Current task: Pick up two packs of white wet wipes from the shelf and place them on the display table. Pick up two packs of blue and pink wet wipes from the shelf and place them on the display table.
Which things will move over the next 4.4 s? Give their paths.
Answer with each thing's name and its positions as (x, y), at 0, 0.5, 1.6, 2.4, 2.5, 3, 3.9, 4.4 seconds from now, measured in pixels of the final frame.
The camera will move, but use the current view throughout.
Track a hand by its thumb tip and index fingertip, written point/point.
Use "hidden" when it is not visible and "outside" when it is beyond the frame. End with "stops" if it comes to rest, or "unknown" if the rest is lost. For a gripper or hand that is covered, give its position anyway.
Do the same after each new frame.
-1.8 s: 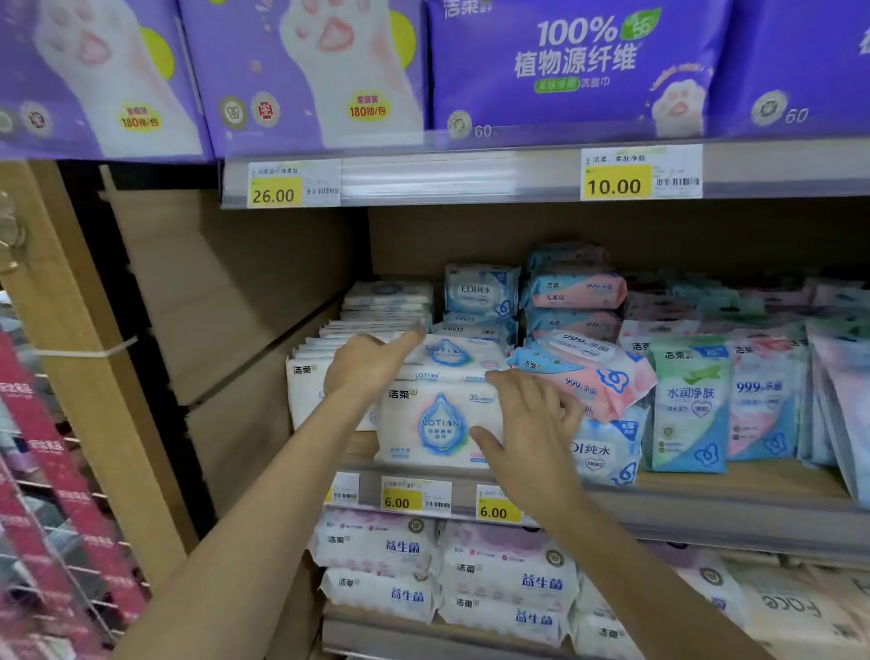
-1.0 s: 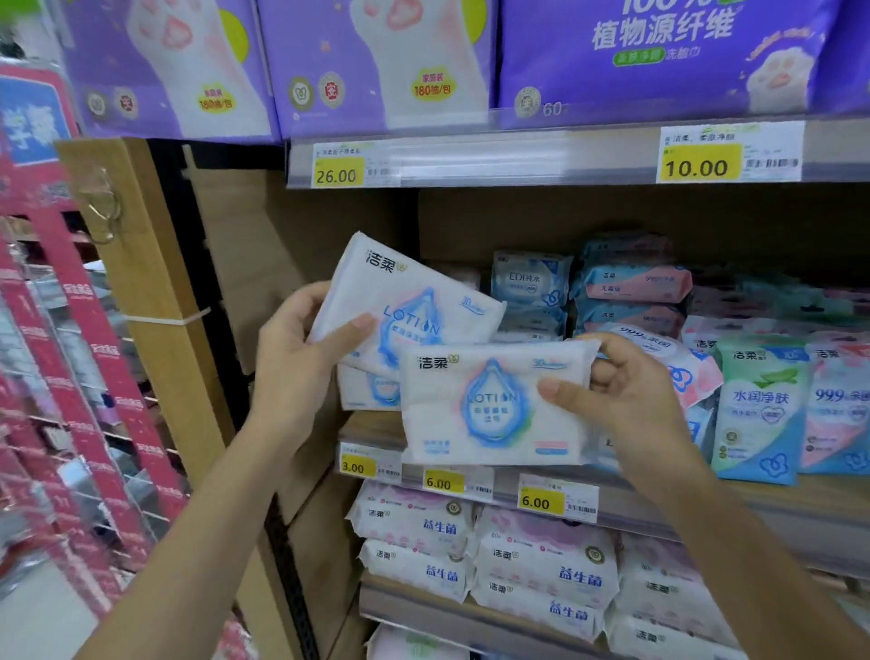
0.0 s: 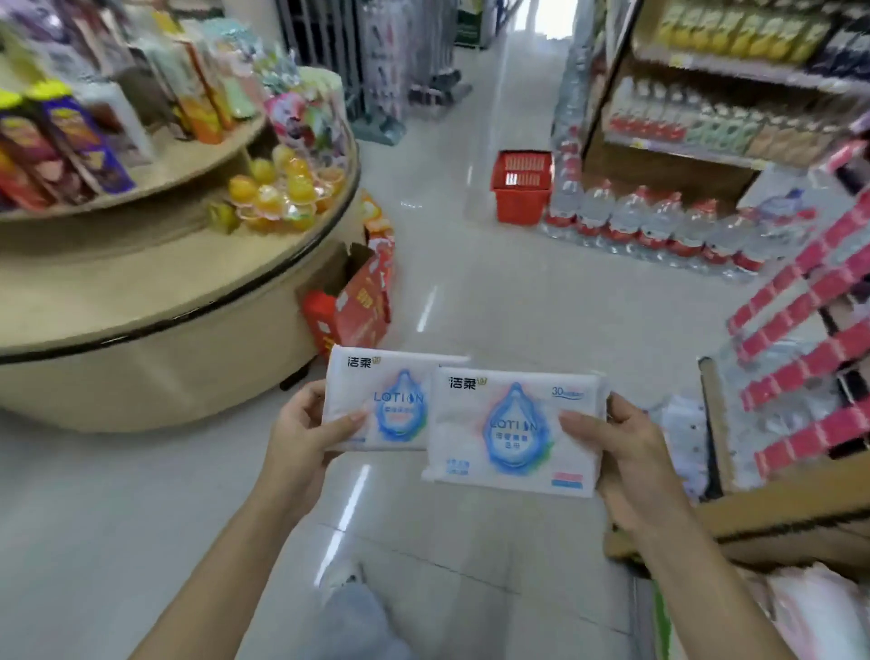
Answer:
white Lotion wipes pack: (394, 399) (102, 348) (156, 231) hidden hidden hidden hidden hidden
white Lotion wipes pack: (515, 430) (146, 300) (137, 197) (139, 210) (141, 213) (157, 216) (163, 214) hidden
left hand: (363, 419)/(354, 389) (73, 362)/(59, 348) (145, 236)/(138, 238) (135, 250)/(141, 250) (141, 253)/(145, 249) (161, 255)/(160, 254) (225, 287)/(238, 291) (342, 443)/(351, 453)
right hand: (557, 430)/(557, 399) (221, 298)/(227, 288) (180, 211)/(196, 219) (174, 224)/(184, 227) (180, 229)/(189, 231) (202, 232)/(209, 230) (251, 365)/(260, 367) (234, 601)/(246, 594)

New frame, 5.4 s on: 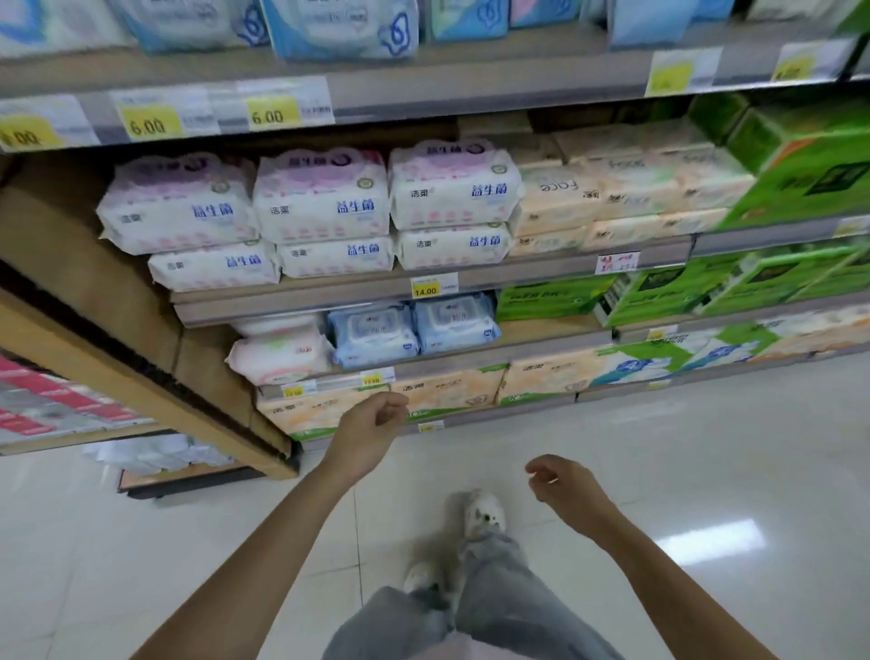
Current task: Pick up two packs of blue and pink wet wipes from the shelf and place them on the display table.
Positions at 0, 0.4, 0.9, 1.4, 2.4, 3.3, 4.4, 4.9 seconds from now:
blue EDI wipes pack: (340, 23) (340, 23) (340, 23) (339, 17) (344, 1) (74, 305) hidden hidden
wide blue and pink wipes pack: hidden outside outside outside outside (246, 121) hidden hidden
left hand: (401, 415)/(410, 405) (422, 250)/(427, 220) (348, 4)/outside (346, 15)/outside (350, 8)/outside (92, 336)/(15, 333) unknown
right hand: (535, 479)/(527, 472) (513, 257)/(503, 249) outside outside outside (271, 149)/(246, 98) unknown

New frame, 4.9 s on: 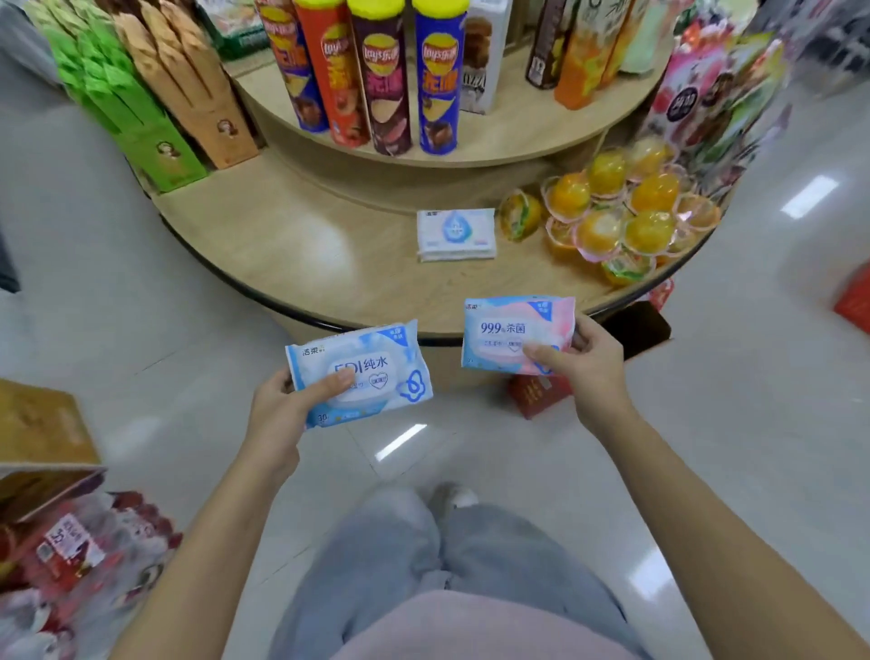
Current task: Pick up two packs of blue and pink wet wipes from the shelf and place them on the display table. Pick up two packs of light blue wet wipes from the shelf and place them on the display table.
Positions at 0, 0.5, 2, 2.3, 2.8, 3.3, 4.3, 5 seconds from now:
blue EDI wipes pack: (360, 373) (402, 284) (446, 280) stops
wide blue and pink wipes pack: (518, 335) (511, 276) (516, 276) stops
left hand: (357, 377)/(344, 356) (401, 271)/(390, 267) (428, 258)/(416, 251) (488, 304)/(496, 308) (588, 603)/(594, 613) outside unknown
right hand: (524, 347)/(535, 316) (514, 274)/(521, 267) (554, 270)/(566, 273) (560, 372)/(564, 376) outside outside unknown

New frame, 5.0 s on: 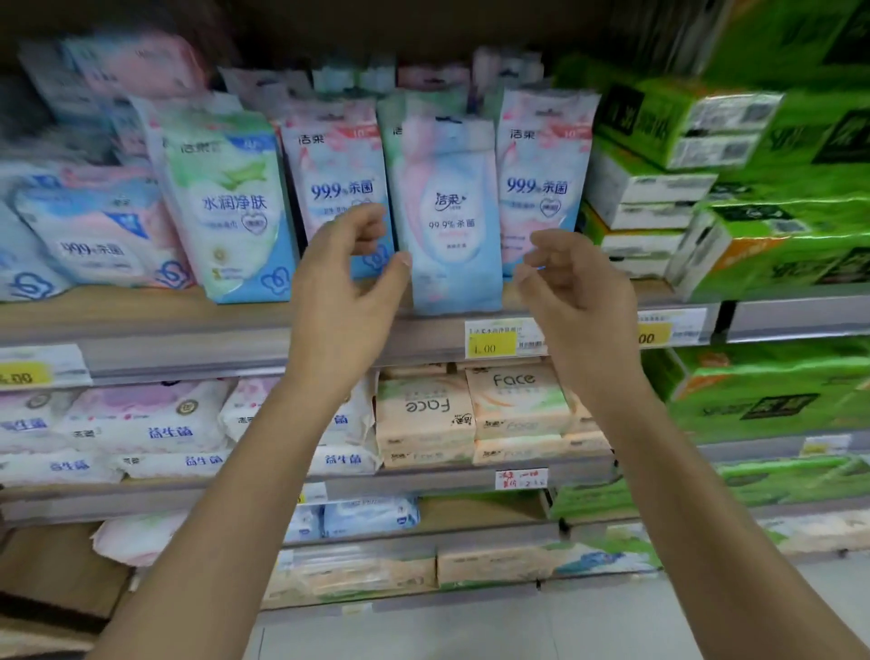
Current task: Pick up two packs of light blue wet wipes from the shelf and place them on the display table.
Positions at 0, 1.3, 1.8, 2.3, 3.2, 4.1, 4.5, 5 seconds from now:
light blue wipes pouch: (450, 218) (356, 218) (351, 210) (229, 252) hidden hidden hidden hidden
light blue wipes pouch: hidden (445, 189) (428, 202) (414, 203) hidden hidden hidden hidden
left hand: (406, 252)/(389, 219) (342, 248)/(321, 220) (332, 245)/(305, 213) (217, 315)/(189, 278) unknown
right hand: (517, 262)/(520, 240) (429, 230)/(481, 204) (424, 246)/(467, 223) (411, 252)/(434, 211) unknown

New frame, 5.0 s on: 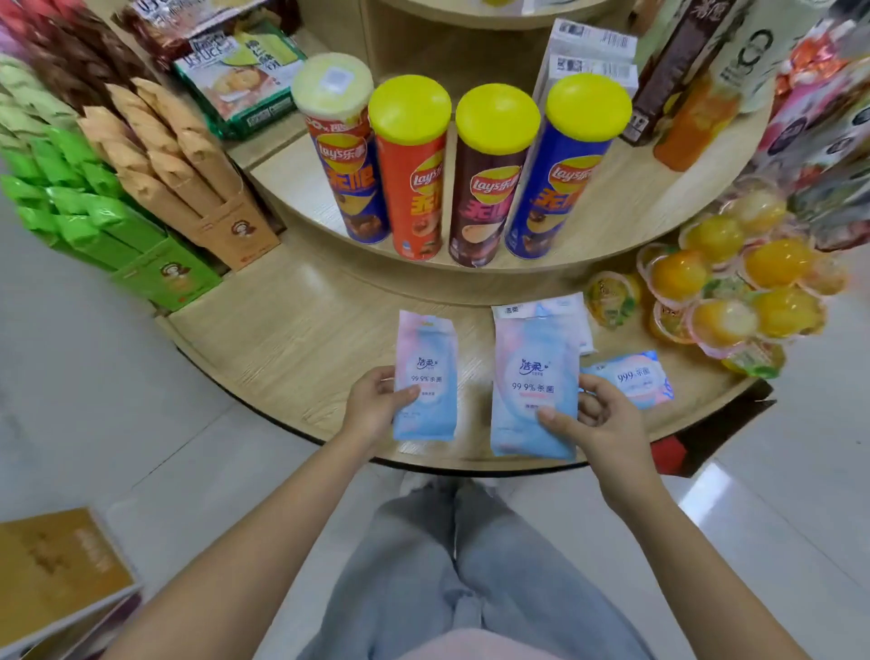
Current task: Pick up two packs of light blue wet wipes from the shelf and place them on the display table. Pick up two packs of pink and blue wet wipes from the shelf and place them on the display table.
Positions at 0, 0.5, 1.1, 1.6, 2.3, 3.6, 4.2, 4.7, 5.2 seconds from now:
light blue wipes pouch: (426, 376) (454, 351) (440, 303) (447, 303) hidden hidden hidden hidden hidden
light blue wipes pouch: (536, 384) (536, 366) (446, 346) (452, 351) (451, 362) stops
left hand: (419, 390)/(407, 375) (450, 359)/(434, 353) (425, 339)/(432, 349) (436, 360)/(430, 351) (554, 505)/(560, 503) outside unknown
right hand: (541, 411)/(559, 380) (540, 388)/(556, 364) (446, 356)/(457, 347) (465, 356)/(477, 346) (605, 651)/(604, 637) outside unknown

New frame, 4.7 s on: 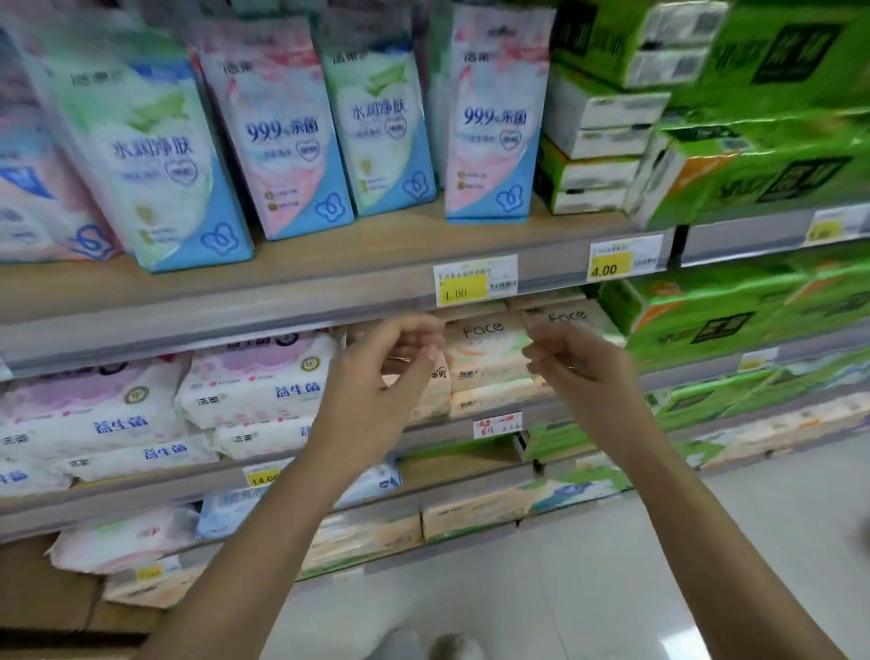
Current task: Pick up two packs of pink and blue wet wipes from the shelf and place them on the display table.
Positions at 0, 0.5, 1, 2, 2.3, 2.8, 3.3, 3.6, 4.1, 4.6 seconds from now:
pink and blue 99.9% wipes pouch: (495, 116) (498, 114) (471, 131) (350, 127) (308, 110) (173, 357) outside hidden hidden hidden
pink and blue 99.9% wipes pouch: hidden hidden (524, 75) (468, 130) (466, 101) (349, 278) outside hidden hidden hidden
left hand: (436, 349)/(450, 330) (495, 163)/(464, 122) (476, 180)/(434, 132) (357, 173)/(319, 120) (314, 165)/(281, 122) (184, 394)/(163, 350) outside unknown
right hand: (537, 355)/(528, 339) (535, 199)/(549, 152) (503, 199)/(509, 154) (448, 173)/(508, 134) (446, 152)/(480, 125) (355, 323)/(359, 279) outside unknown

